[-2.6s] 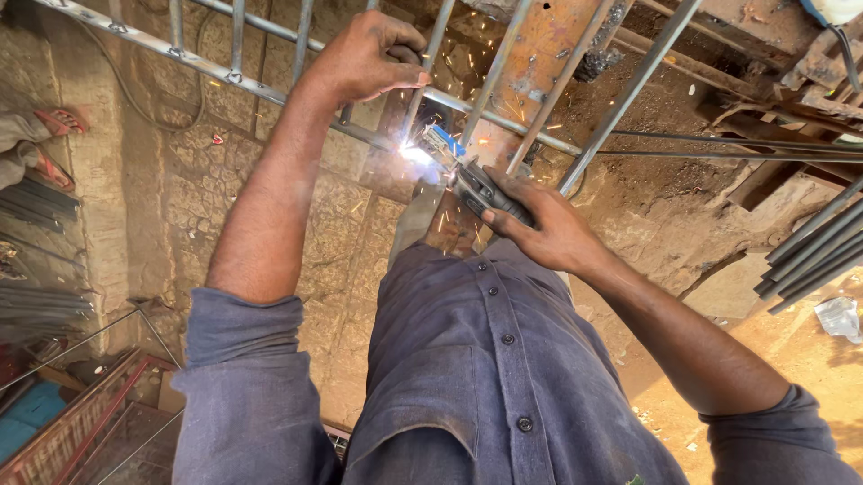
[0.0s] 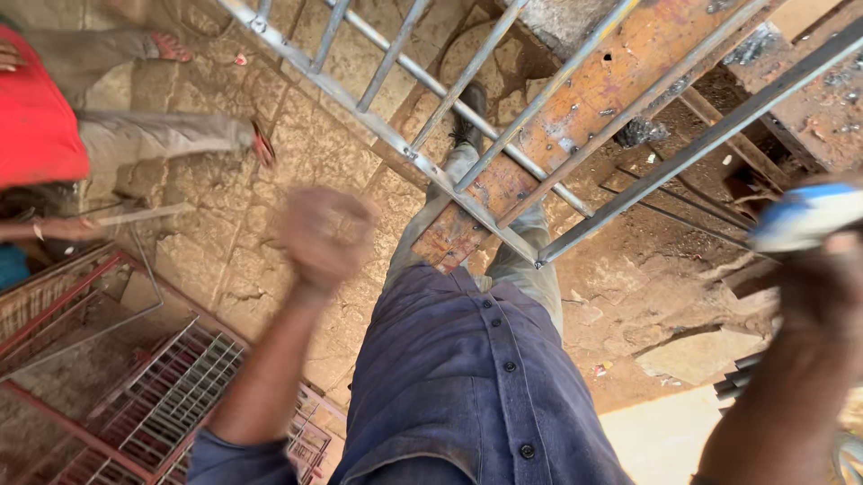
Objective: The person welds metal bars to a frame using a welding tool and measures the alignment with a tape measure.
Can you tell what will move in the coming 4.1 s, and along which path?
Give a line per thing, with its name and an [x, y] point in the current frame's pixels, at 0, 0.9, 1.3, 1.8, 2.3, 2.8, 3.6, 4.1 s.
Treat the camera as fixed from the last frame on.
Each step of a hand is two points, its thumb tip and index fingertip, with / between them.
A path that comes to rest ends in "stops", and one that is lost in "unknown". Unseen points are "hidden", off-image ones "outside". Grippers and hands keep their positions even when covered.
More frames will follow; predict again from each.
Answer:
white and blue tape measure: [806, 218] [630, 313] [593, 299] [597, 296] [647, 339] [649, 334] [594, 290] [651, 305]
left hand: [366, 195]/[357, 188] [455, 132]/[474, 78] [513, 127]/[523, 102] [512, 128]/[517, 109] [436, 183]/[442, 168] [450, 183]/[454, 183] [441, 100]/[447, 92] [523, 73]/[520, 62]
right hand: [752, 221]/[791, 191] [623, 302]/[622, 271] [597, 290]/[597, 258] [603, 286]/[600, 257] [630, 302]/[639, 289] [626, 301]/[636, 287] [592, 275]/[596, 244] [634, 280]/[633, 244]

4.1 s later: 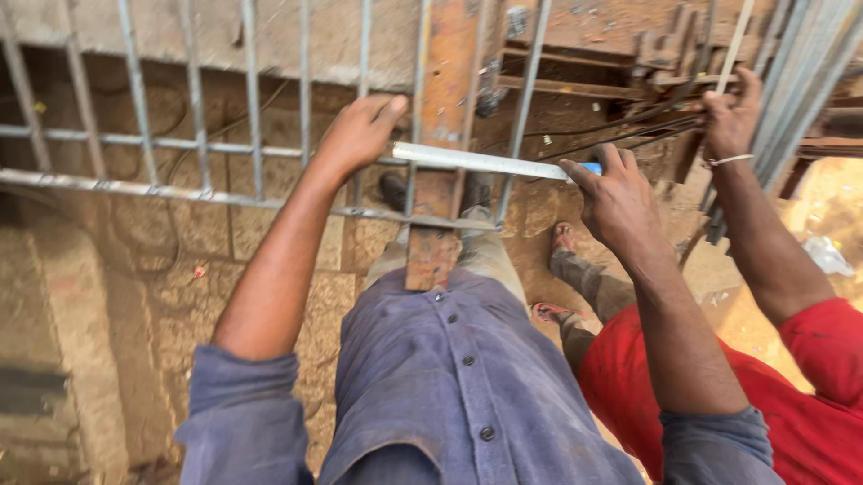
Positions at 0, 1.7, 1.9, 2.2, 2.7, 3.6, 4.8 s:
black and blue welding electrode holder: hidden hidden hidden [609, 158] [502, 214] [496, 213] [490, 212]
white and blue tape measure: [589, 171] outside outside outside outside outside hidden
left hand: [405, 104]/[401, 104] [430, 140]/[424, 121] [431, 142]/[427, 125] [432, 143]/[429, 124] stops

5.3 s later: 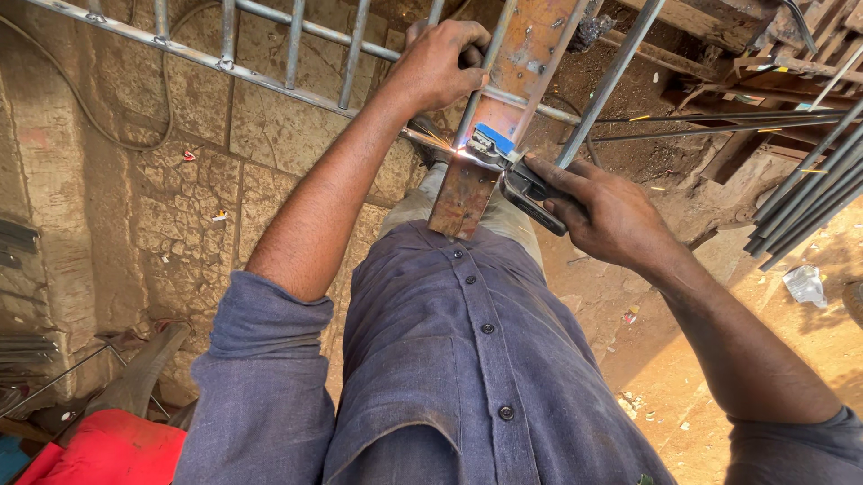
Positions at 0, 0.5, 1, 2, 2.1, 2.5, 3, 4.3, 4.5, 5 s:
black and blue welding electrode holder: [520, 178] [516, 178] [513, 175] [520, 179] [521, 176] [631, 182] [606, 222] [501, 183] [500, 181] [521, 180]
left hand: [482, 79]/[484, 55] [484, 78]/[486, 41] [483, 76]/[485, 41] [486, 70]/[489, 38] [487, 69]/[490, 34] [490, 64]/[490, 42] [486, 56]/[481, 34] [493, 35]/[486, 13] stops
right hand: [551, 208]/[532, 160] [544, 208]/[526, 159] [539, 209]/[525, 161] [543, 208]/[531, 166] [542, 205]/[530, 164] [628, 218]/[639, 168] [608, 271]/[619, 204] [504, 229]/[518, 165] [502, 227]/[518, 165] [530, 204]/[535, 157]

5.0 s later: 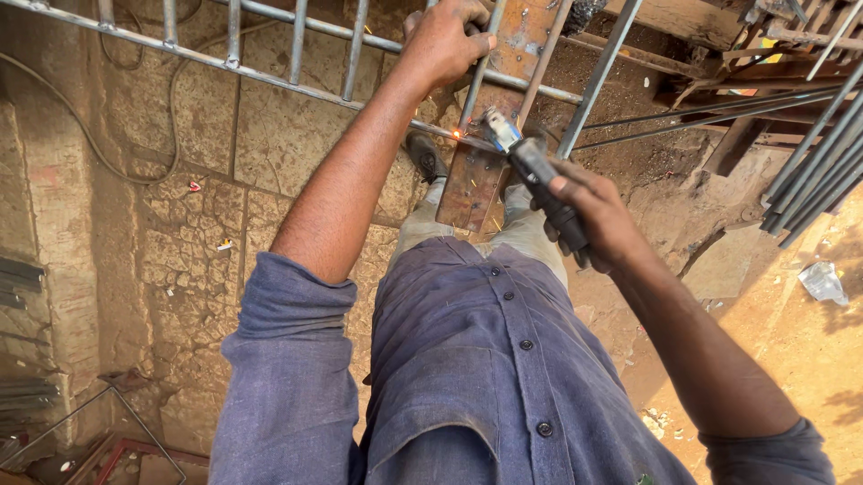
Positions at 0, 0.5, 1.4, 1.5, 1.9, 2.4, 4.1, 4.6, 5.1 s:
black and blue welding electrode holder: [534, 171] [513, 184] [495, 189] [496, 189] [496, 190] [500, 186] [796, 172] outside outside
long welding electrode rod: [833, 43] [833, 43] [833, 43] [833, 43] [833, 43] [833, 43] [833, 43] [833, 43] outside
left hand: [493, 44]/[485, 28] [505, 46]/[499, 33] [506, 49]/[499, 41] [506, 48]/[499, 41] [509, 49]/[502, 35] [509, 44]/[501, 39] [513, 20]/[494, 12] outside/[845, 22] outside
right hand: [545, 192]/[545, 149] [520, 232]/[541, 178] [505, 235]/[530, 183] [506, 235]/[530, 183] [506, 234]/[531, 181] [509, 232]/[534, 181] [732, 209]/[706, 197] outside/[862, 294] outside

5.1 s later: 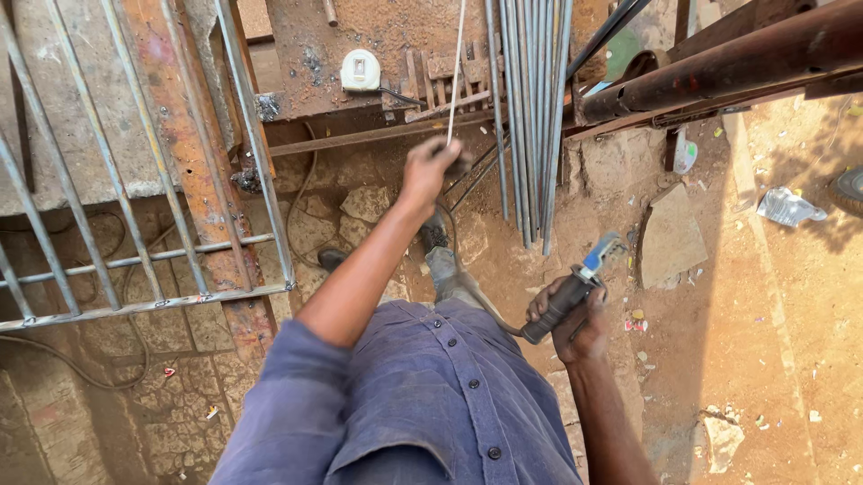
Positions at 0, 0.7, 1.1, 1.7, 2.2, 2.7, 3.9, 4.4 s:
black and blue welding electrode holder: [572, 290] [435, 253] [324, 265] [60, 250] [216, 154] [191, 205] stops
white and blue tape measure: [360, 71] [360, 71] [360, 71] [360, 71] [360, 71] [350, 87] [255, 270] [221, 286]
long welding electrode rod: [456, 74] [360, 210] [247, 238] outside [358, 25] hidden hidden hidden
left hand: [455, 152]/[461, 155] [339, 225]/[332, 218] [262, 242]/[255, 234] [113, 335]/[81, 323] [84, 440]/[65, 440] [144, 435]/[128, 436] [71, 326]/[30, 303] [144, 286]/[138, 274]
right hand: [607, 295]/[560, 283] [494, 226]/[462, 239] [412, 231]/[424, 236] [373, 143]/[400, 70] [394, 90]/[379, 49] [339, 110]/[320, 83] [254, 285]/[244, 276] [233, 301]/[224, 291]

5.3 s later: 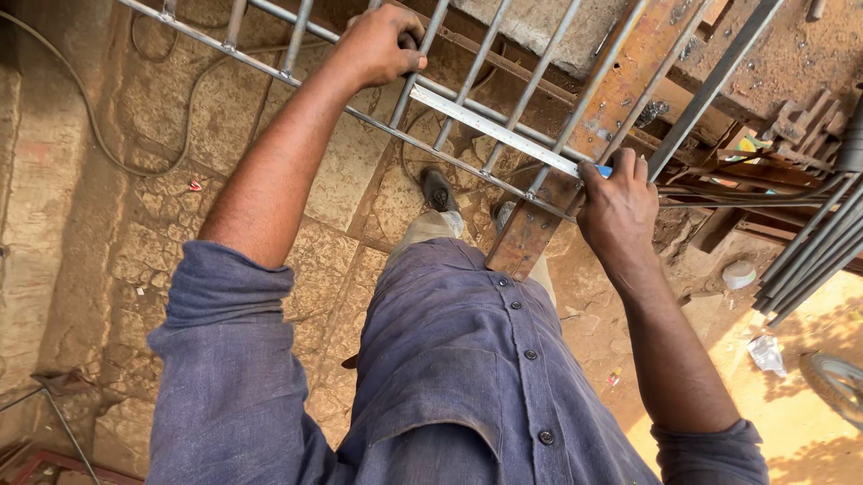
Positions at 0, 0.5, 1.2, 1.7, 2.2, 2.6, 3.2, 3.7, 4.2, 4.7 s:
black and blue welding electrode holder: [852, 141] [852, 141] hidden hidden hidden hidden [719, 100] [711, 132] [710, 129] [691, 132]
white and blue tape measure: [601, 172] [651, 180] [816, 83] stops
long welding electrode rod: hidden hidden hidden hidden hidden hidden [557, 67] [553, 111] [558, 104] [538, 101]
left hand: [425, 63]/[418, 49] [422, 60]/[414, 42] [416, 71]/[407, 42] [420, 70]/[413, 44] [412, 70]/[412, 45] [404, 80]/[402, 53] [398, 75]/[401, 47] stops
right hand: [597, 191]/[584, 167] [625, 194]/[617, 168] unknown

